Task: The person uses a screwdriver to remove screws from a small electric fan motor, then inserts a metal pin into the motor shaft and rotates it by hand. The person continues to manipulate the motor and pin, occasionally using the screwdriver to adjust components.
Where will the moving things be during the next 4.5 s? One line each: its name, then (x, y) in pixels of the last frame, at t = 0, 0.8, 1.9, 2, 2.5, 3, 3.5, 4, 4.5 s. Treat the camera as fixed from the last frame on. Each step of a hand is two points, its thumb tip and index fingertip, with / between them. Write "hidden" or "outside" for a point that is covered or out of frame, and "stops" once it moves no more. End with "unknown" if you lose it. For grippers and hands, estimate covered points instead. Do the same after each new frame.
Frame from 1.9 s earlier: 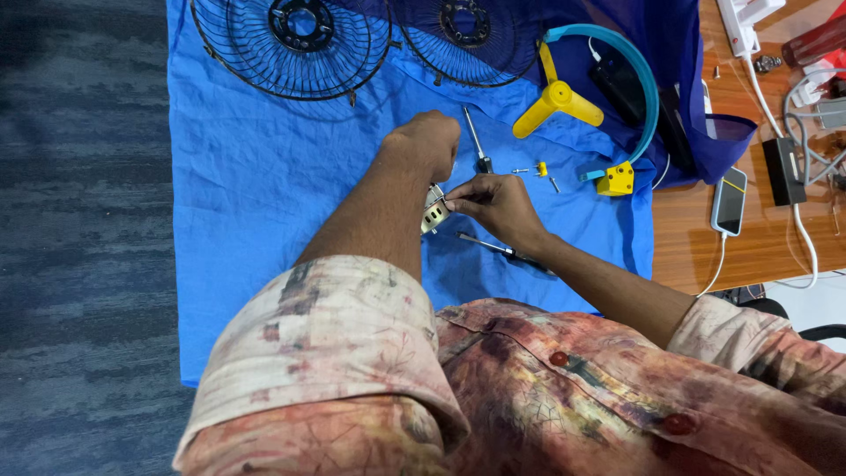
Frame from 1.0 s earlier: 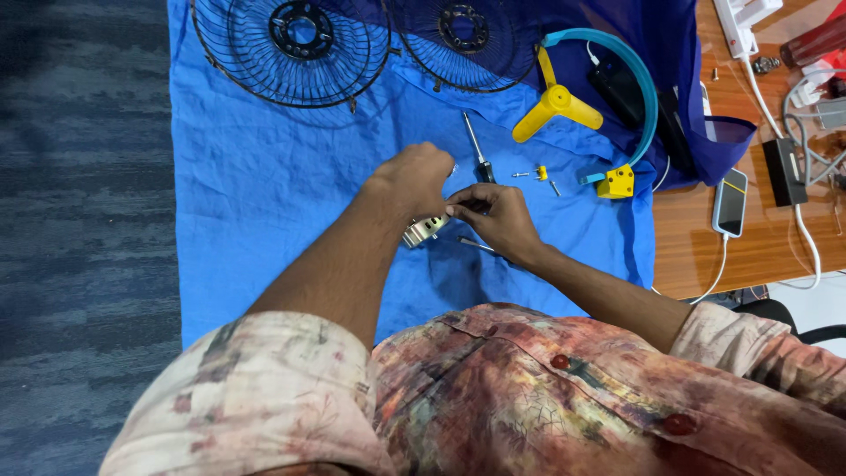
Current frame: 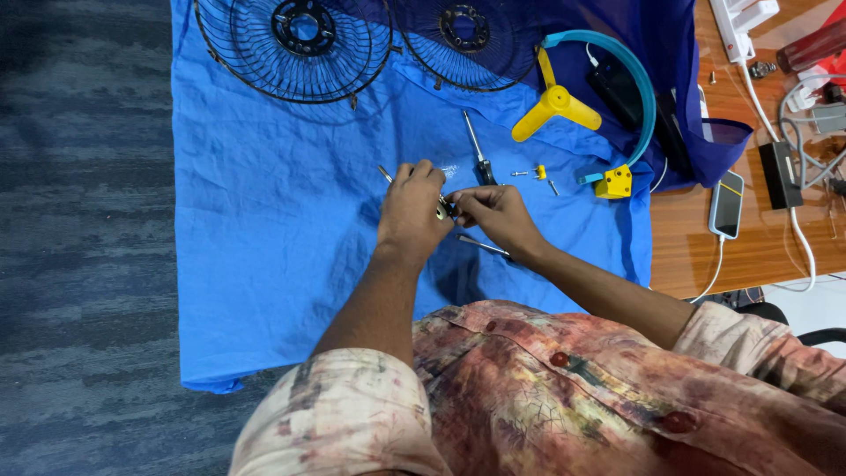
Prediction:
small metal fan motor: (443, 209) (433, 198) (431, 192) (431, 194) (416, 208) (414, 209) (414, 206) (409, 209) (404, 216)
long black-handled screwdriver: (482, 163) (491, 176) (499, 228) (499, 228) (504, 222) (503, 217) (522, 196) (461, 181) (446, 150)
metal motor screw: (447, 202) hidden (441, 193) (441, 193) (442, 181) (439, 181) (458, 200) (442, 194) (424, 188)
left hand: (444, 222)/(439, 186) (443, 208)/(431, 154) (441, 207)/(424, 164) (441, 207)/(424, 165) (429, 189)/(393, 163) (427, 198)/(409, 165) (427, 195)/(410, 168) (424, 202)/(401, 176) (416, 195)/(382, 174)
right hand: (460, 197)/(449, 199) (504, 207)/(498, 202) (516, 244)/(509, 244) (516, 243)/(508, 243) (521, 235)/(514, 238) (522, 228)/(515, 234) (511, 225)/(517, 218) (458, 204)/(464, 193) (432, 190)/(437, 188)

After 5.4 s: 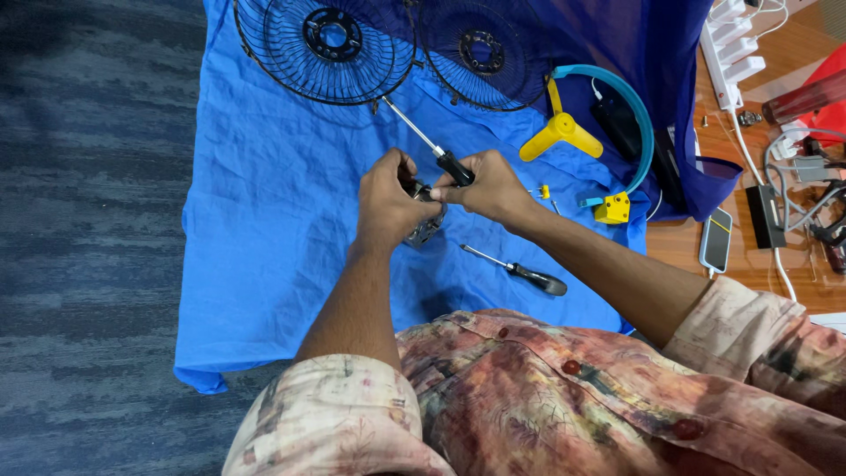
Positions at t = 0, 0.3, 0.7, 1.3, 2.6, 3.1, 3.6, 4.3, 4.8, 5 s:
long black-handled screwdriver: (442, 156) (450, 156) (485, 171) (496, 199) stops
left hand: (439, 205)/(411, 176) (441, 207)/(412, 183) (435, 193)/(400, 173) (436, 189)/(403, 169) stops
right hand: (437, 197)/(442, 195) (431, 197)/(446, 193) (492, 186)/(492, 191) (518, 210)/(507, 204) (520, 217)/(519, 226) (524, 212)/(521, 218) (522, 236)/(524, 211) (521, 235)/(530, 218) (536, 216)/(537, 220) (537, 220)/(536, 210)

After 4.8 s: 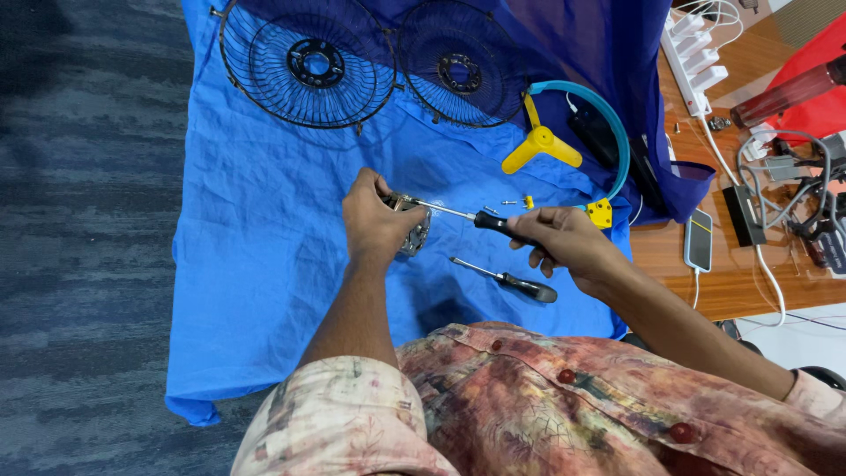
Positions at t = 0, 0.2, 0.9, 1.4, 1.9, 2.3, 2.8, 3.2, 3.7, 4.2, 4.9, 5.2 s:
right hand: (513, 230)/(514, 234) (514, 234)/(513, 224) (523, 206)/(516, 214) (510, 233)/(522, 212) (514, 245)/(519, 230) (516, 237)/(521, 229) (526, 217)/(520, 236) (522, 216)/(514, 228) (508, 244)/(507, 228) (508, 226)/(513, 250) (510, 240)/(512, 241) (501, 245)/(509, 235)

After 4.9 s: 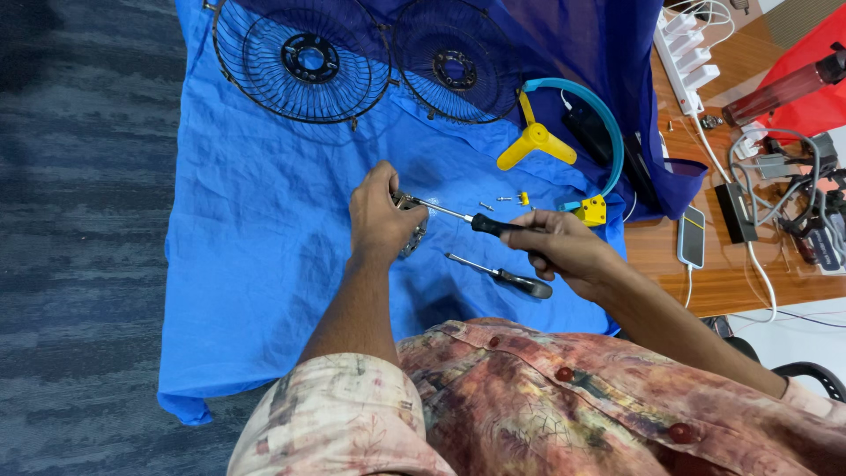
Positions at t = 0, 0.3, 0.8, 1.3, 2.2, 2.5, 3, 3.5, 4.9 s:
long black-handled screwdriver: (475, 221) (477, 223) (476, 218) (470, 211) (467, 199) (471, 201) (464, 198) (468, 196) (477, 207)
right hand: (509, 237)/(511, 238) (500, 242)/(508, 231) (512, 222)/(514, 227) (516, 218)/(533, 200) (519, 198)/(531, 190) (530, 194)/(535, 181) (512, 191)/(520, 177) (520, 184)/(524, 179) (519, 194)/(524, 183)

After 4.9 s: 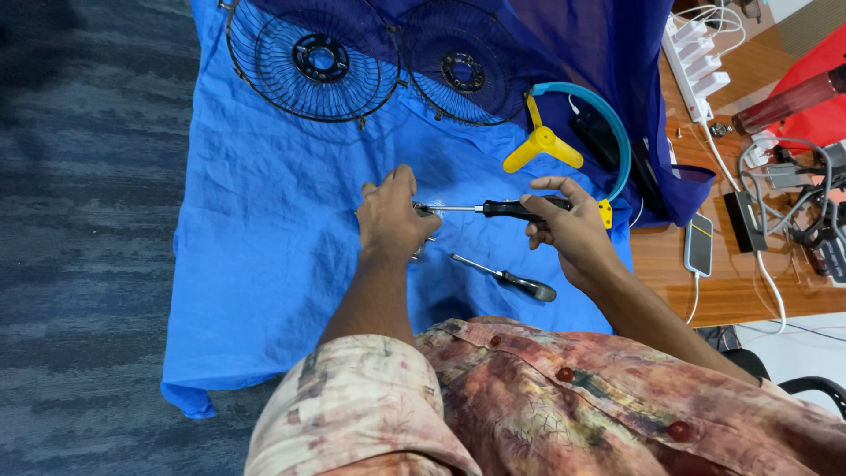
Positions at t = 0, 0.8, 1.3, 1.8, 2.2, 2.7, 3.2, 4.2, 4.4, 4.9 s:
left hand: (430, 221)/(410, 189) (423, 212)/(393, 189) (425, 213)/(396, 192) (424, 211)/(394, 190) (423, 214)/(393, 195) (423, 216)/(391, 196) (424, 215)/(394, 194) (421, 214)/(390, 196) (424, 217)/(396, 195) (427, 219)/(399, 196)
right hand: (527, 197)/(533, 186) (526, 210)/(521, 218) (525, 213)/(528, 211) (533, 212)/(543, 197) (534, 211)/(534, 200) (532, 215)/(531, 208) (517, 225)/(521, 212) (528, 210)/(533, 199) (535, 182)/(526, 209) (532, 202)/(537, 195)

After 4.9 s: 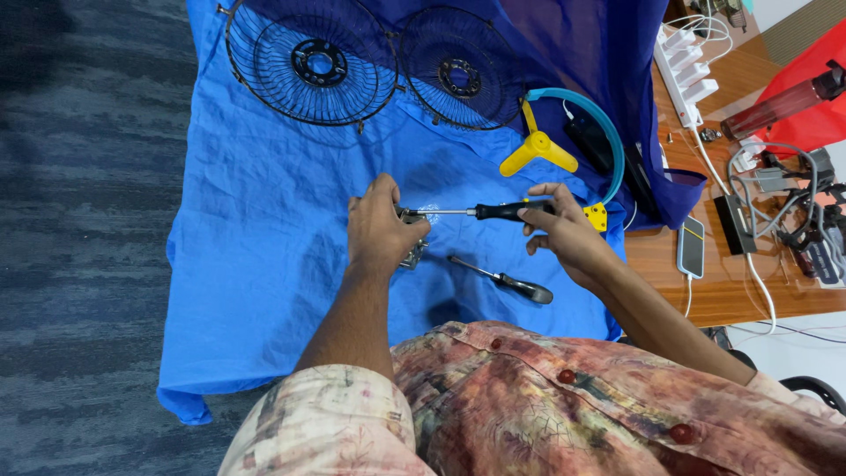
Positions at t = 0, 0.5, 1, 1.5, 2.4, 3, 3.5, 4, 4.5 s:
right hand: (526, 207)/(532, 201) (521, 197)/(522, 218) (524, 194)/(524, 196) (519, 186)/(522, 178) (523, 176)/(517, 192) (514, 197)/(521, 191) (513, 187)/(518, 218) (513, 204)/(524, 192) (517, 189)/(523, 220)

